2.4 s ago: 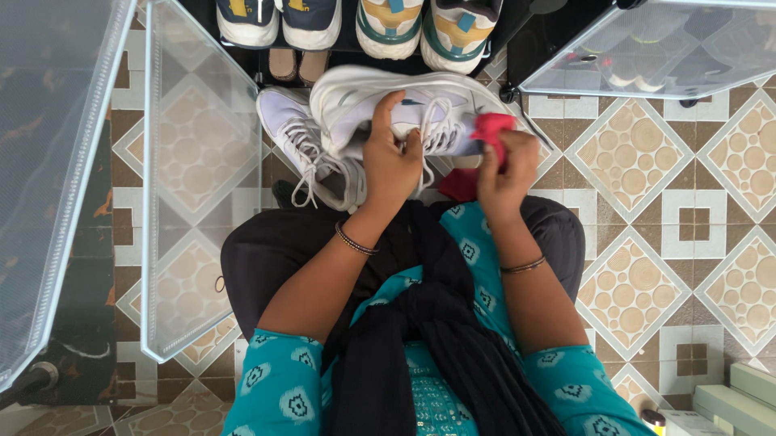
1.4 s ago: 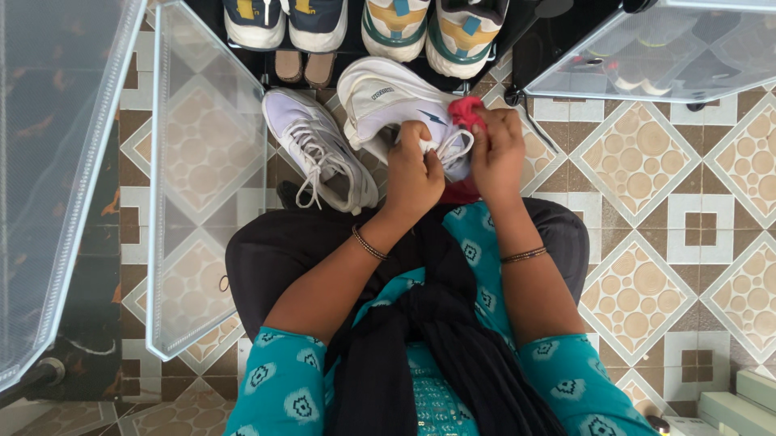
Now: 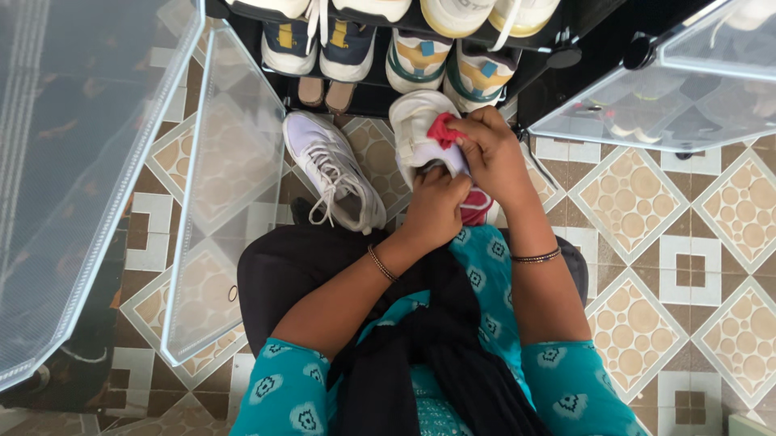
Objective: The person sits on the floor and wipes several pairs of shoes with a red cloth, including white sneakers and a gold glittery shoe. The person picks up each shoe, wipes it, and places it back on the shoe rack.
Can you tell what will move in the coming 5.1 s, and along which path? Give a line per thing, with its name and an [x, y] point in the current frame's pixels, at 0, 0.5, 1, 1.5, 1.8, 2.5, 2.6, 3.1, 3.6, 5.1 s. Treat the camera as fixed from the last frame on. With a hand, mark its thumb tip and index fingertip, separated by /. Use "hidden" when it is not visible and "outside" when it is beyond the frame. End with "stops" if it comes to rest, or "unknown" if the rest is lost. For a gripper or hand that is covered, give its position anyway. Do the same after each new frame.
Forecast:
white lace-up sneaker: [434, 150] [439, 147] [433, 146] [427, 144] [424, 143] [431, 150] [429, 149] [431, 153] [437, 155] [466, 152]
red cloth: [446, 131] [443, 109] [451, 112] [468, 142] [470, 149] [485, 151] [496, 149] [503, 151] [534, 143] [495, 168]
left hand: [455, 199]/[463, 196] [458, 204]/[472, 183] [455, 197]/[467, 185] [448, 189]/[454, 185] [443, 186]/[448, 182] [432, 177]/[432, 176] [429, 175]/[429, 175] [421, 169]/[421, 165] [419, 162]/[414, 162] [429, 167]/[418, 158]
right hand: [459, 137]/[452, 122] [457, 119]/[446, 102] [463, 128]/[458, 106] [478, 154]/[474, 133] [482, 162]/[475, 140] [498, 163]/[493, 145] [505, 161]/[500, 144] [515, 160]/[512, 148] [541, 152]/[538, 141] [495, 178]/[503, 175]

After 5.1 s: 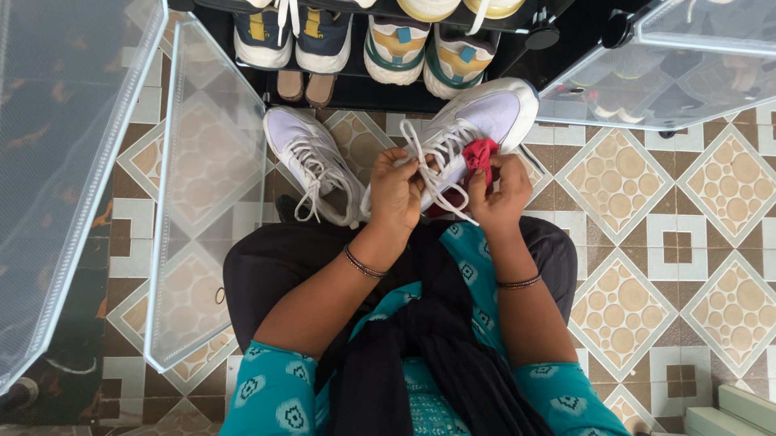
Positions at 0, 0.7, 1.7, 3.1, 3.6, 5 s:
white lace-up sneaker: [451, 143] [432, 152] [427, 182] [420, 175] [419, 156] [422, 163]
red cloth: [480, 157] [442, 175] [439, 179] [443, 170] [426, 182] [481, 189]
left hand: [415, 160]/[404, 151] [406, 170]/[411, 161] [436, 193]/[429, 167] [433, 177]/[428, 164] [429, 160]/[425, 157] [445, 178]/[434, 172]
right hand: [480, 168]/[488, 164] [441, 189]/[450, 179] [441, 182]/[441, 173] [446, 184]/[447, 176] [435, 201]/[426, 189] [430, 218]/[447, 159]

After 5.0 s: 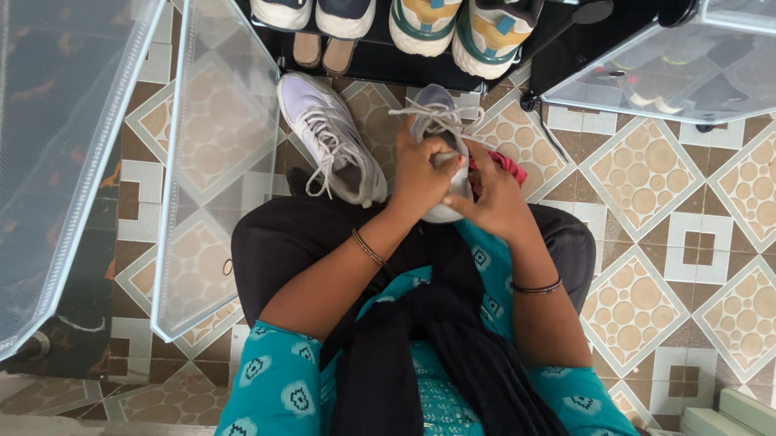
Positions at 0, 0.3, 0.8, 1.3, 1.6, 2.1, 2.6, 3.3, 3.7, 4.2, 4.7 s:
white lace-up sneaker: [439, 143] [428, 117] [411, 96] [403, 85] [401, 82] [398, 85] [396, 82] [399, 82] [398, 80] [394, 76] [391, 74]
left hand: [462, 160]/[450, 154] [462, 167]/[455, 163] [439, 132]/[422, 143] [429, 106]/[416, 118] [413, 102]/[410, 94] [403, 105]/[384, 81] [399, 101]/[386, 79] [414, 107]/[390, 77] [415, 103]/[390, 72] [411, 98]/[391, 72] [396, 105]/[387, 80]
right hand: [443, 201]/[466, 140] [444, 196]/[452, 148] [415, 165]/[428, 136] [409, 140]/[418, 115] [406, 121]/[415, 100] [411, 98]/[416, 78] [412, 93]/[419, 77] [412, 91]/[422, 86] [413, 87]/[418, 82] [404, 84]/[422, 88] [401, 100]/[425, 63]

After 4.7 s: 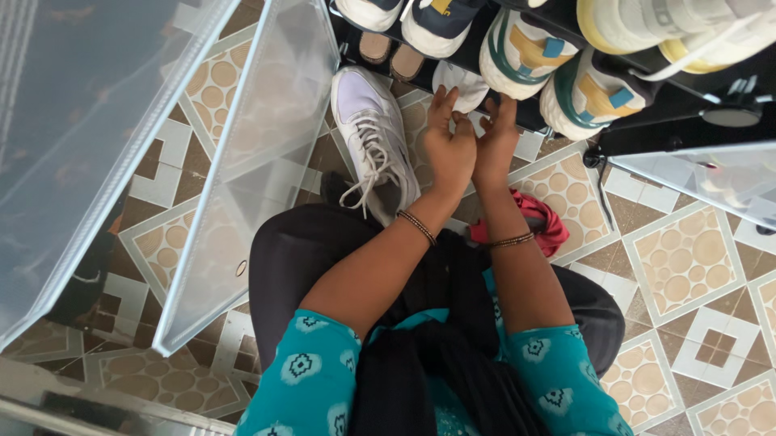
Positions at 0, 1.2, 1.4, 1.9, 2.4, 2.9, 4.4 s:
white lace-up sneaker: [373, 143] [382, 132] [396, 134] [443, 153] [455, 158] [461, 153] [494, 187]
red cloth: [536, 223] [536, 223] [536, 223] [536, 223] [536, 223] [536, 223] [538, 142]
left hand: [460, 121]/[458, 92] [379, 128]/[357, 118] [392, 129]/[365, 120] [425, 127]/[402, 118] [441, 118]/[410, 104] [458, 116]/[423, 98] [507, 160]/[491, 123]
right hand: [465, 116]/[502, 85] [400, 169]/[404, 141] [422, 175]/[416, 143] [488, 192]/[480, 161] [502, 199]/[490, 164] [498, 192]/[487, 163] [545, 153]/[552, 131]

